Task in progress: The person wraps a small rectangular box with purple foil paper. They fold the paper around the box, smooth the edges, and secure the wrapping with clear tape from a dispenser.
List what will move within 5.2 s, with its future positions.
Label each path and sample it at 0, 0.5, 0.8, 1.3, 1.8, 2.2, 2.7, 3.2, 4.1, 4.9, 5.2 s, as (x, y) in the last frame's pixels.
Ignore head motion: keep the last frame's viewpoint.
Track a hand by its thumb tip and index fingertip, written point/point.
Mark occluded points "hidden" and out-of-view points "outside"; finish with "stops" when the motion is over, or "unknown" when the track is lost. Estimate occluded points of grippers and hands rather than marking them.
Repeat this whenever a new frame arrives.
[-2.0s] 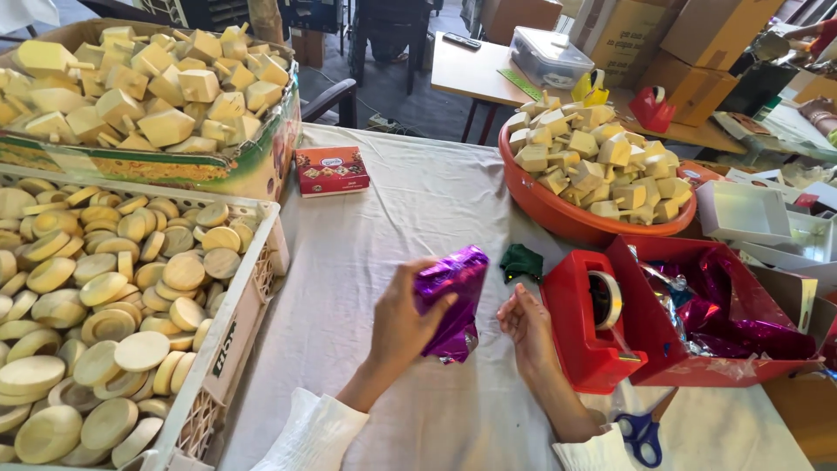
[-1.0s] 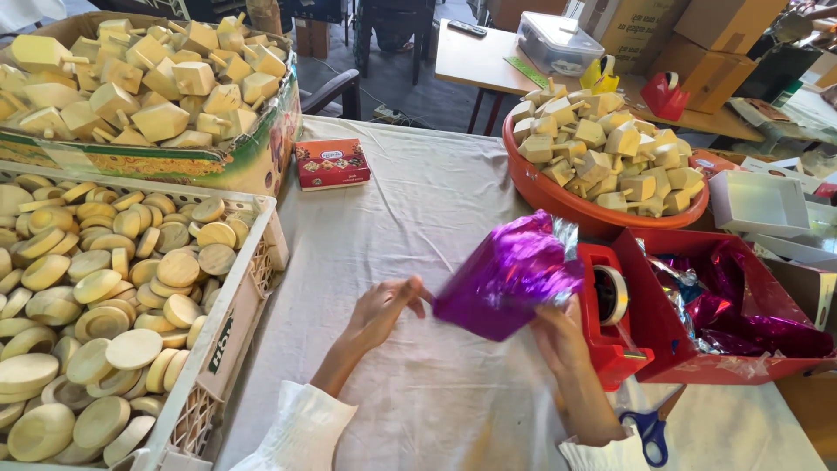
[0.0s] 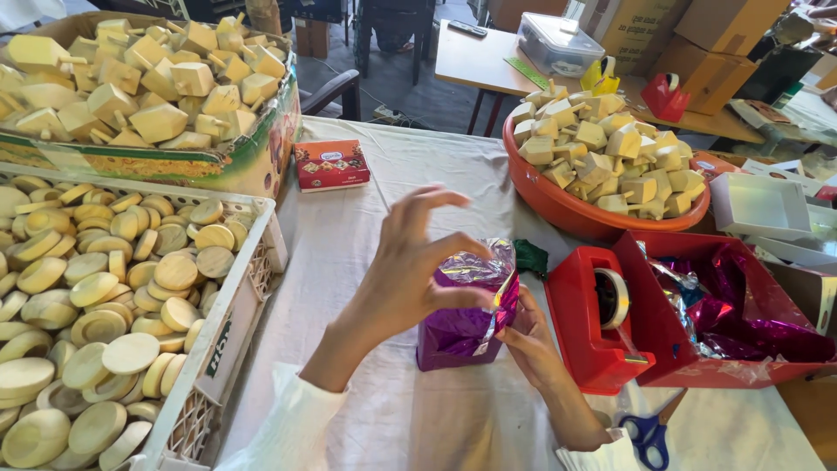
small box wrapped in purple foil: (466, 314) (483, 310) (479, 305) (487, 311) (483, 299) (478, 304) (492, 307) (484, 292) (494, 309) (490, 301) (489, 296)
left hand: (492, 294)/(478, 249) (527, 284)/(507, 266) (494, 233)/(482, 238) (523, 255)/(513, 253) (518, 307)/(489, 270) (521, 278)/(494, 261) (518, 293)/(514, 288) (514, 288)/(516, 276) (514, 289)/(508, 291) (484, 311)/(488, 307) (479, 321)/(487, 322)
right hand: (495, 331)/(499, 284) (492, 326)/(503, 283) (496, 322)/(503, 282) (492, 323)/(501, 279) (498, 320)/(509, 275) (501, 315)/(509, 270) (501, 319)/(512, 274) (502, 318)/(513, 274) (538, 289)/(537, 269) (519, 275)/(526, 258) (529, 261)/(531, 252)

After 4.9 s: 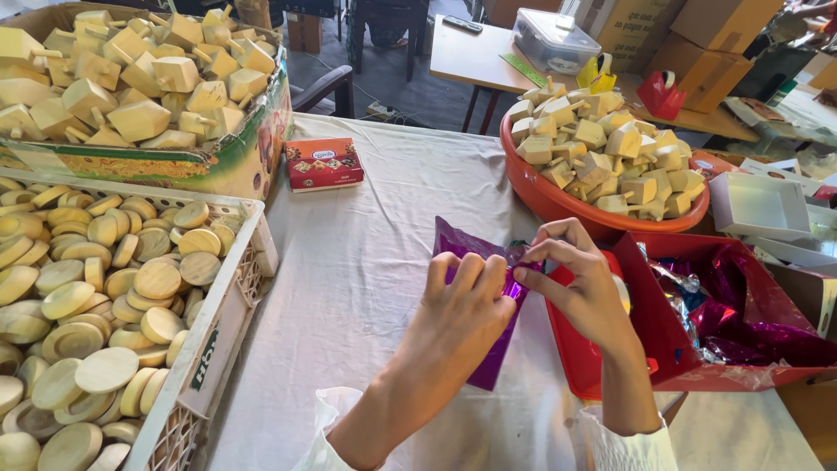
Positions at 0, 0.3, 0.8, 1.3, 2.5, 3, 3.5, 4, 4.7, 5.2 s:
small box wrapped in purple foil: (489, 309) (487, 302) (478, 295) (480, 296) (477, 291) (482, 287) (484, 281) (509, 284) (482, 288) (487, 299)
left hand: (483, 320)/(487, 316) (478, 330)/(486, 330) (401, 253)/(403, 250) (338, 235)/(313, 232) (464, 265)/(456, 201) (517, 317)/(477, 196) (584, 267)/(536, 255) (537, 234)/(518, 242) (466, 300)/(446, 226) (552, 277)/(582, 251)
right hand: (519, 281)/(525, 263) (528, 266)/(531, 256) (540, 258)/(541, 249) (541, 258)/(542, 248) (519, 306)/(524, 232) (517, 283)/(508, 263) (527, 281)/(520, 243) (516, 290)/(514, 242) (522, 291)/(526, 249) (514, 311)/(512, 256)

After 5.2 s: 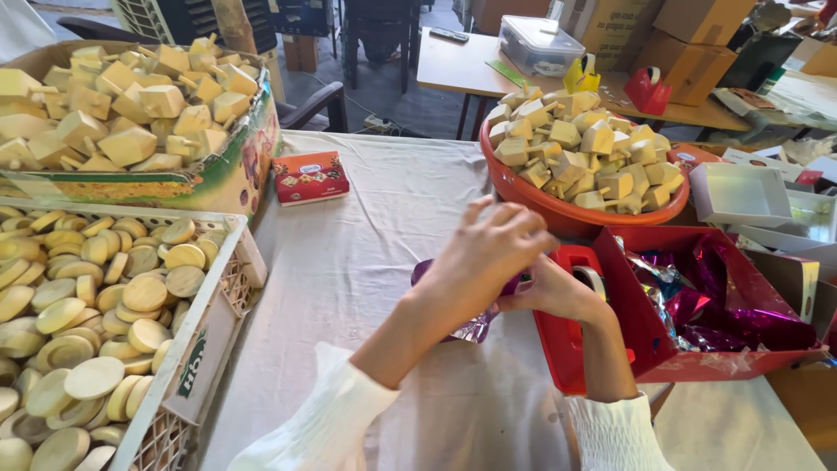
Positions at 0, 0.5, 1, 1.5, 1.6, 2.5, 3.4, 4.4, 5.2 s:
small box wrapped in purple foil: (464, 298) (464, 299) (459, 282) (457, 280) (459, 278) (459, 279) (454, 292) (452, 284) (456, 284)
left hand: (521, 273)/(548, 246) (534, 254)/(527, 245) (486, 302)/(428, 202) (445, 239)/(395, 186) (467, 258)/(409, 216) (460, 269)/(402, 195) (454, 266)/(448, 252) (452, 249)/(437, 244) (453, 252)/(438, 249)
right hand: (494, 309)/(492, 255) (489, 303)/(482, 267) (490, 276)/(485, 242) (490, 254)/(487, 238) (491, 251)/(488, 240) (497, 252)/(494, 237) (478, 276)/(478, 262) (486, 254)/(506, 241) (508, 248)/(513, 233)

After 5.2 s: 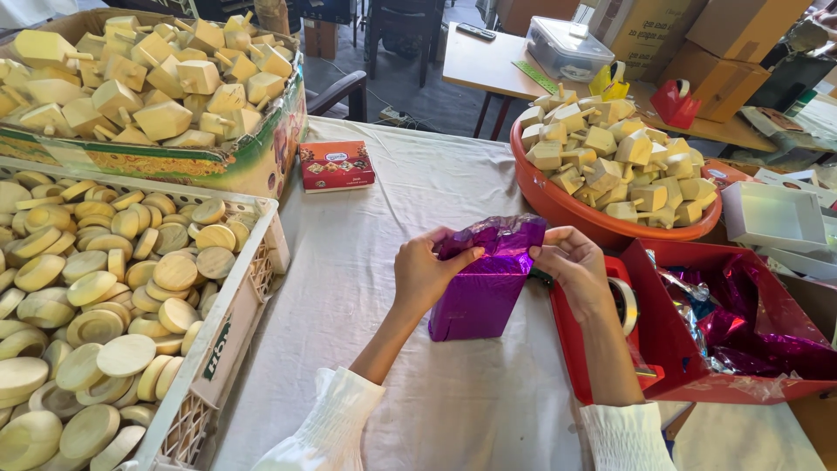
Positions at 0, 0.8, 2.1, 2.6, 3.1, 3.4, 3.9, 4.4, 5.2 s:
left hand: (482, 250)/(466, 247) (480, 251)/(465, 245) (506, 256)/(506, 191) (509, 218)/(511, 231) (496, 212)/(508, 218) (526, 246)/(508, 191) (491, 242)/(507, 221) (501, 240)/(485, 163) (497, 272)/(447, 203)
right hand: (537, 250)/(542, 236) (510, 257)/(520, 244) (511, 251)/(526, 244) (516, 259)/(527, 234) (519, 258)/(522, 253) (519, 258)/(525, 256) (531, 251)/(521, 253) (510, 258)/(504, 250) (516, 255)/(506, 252)

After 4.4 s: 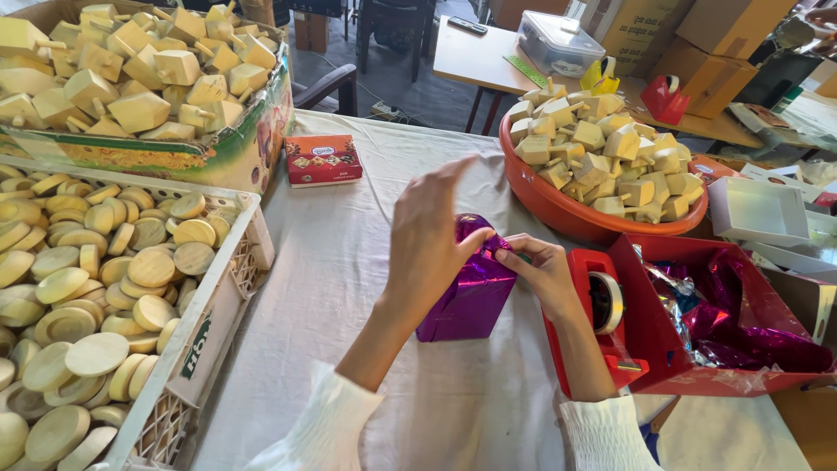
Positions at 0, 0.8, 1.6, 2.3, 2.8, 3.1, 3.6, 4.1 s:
left hand: (491, 239)/(474, 162) (488, 271)/(438, 202) (480, 254)/(453, 226) (490, 261)/(460, 219) (482, 258)/(455, 218) (410, 213)/(434, 217) (446, 255)/(449, 240) (465, 259)/(465, 247)

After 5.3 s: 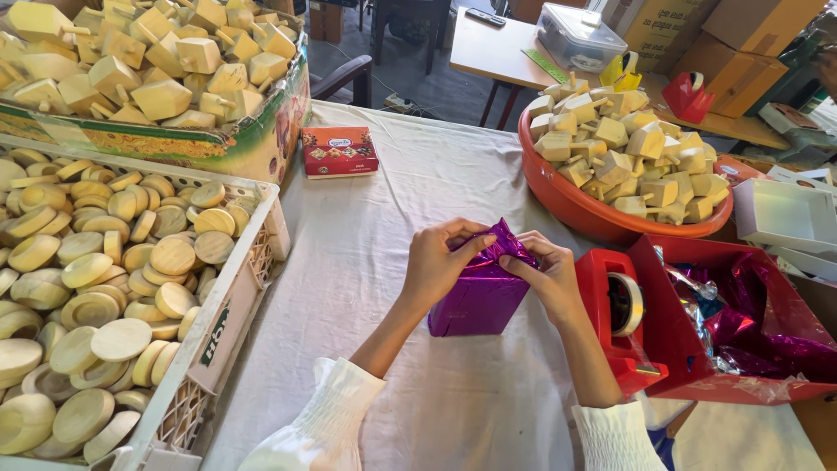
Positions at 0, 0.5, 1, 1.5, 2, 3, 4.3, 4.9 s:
left hand: (492, 240)/(489, 232) (495, 259)/(487, 210) (499, 264)/(497, 244) (492, 273)/(495, 244) (485, 263)/(498, 246) (494, 275)/(483, 225) (486, 279)/(465, 244) (483, 282)/(466, 243)
right hand: (503, 264)/(501, 255) (507, 261)/(506, 241) (509, 263)/(506, 254) (512, 261)/(504, 243) (512, 259)/(506, 253) (499, 266)/(498, 248) (523, 258)/(513, 241) (518, 275)/(525, 264)

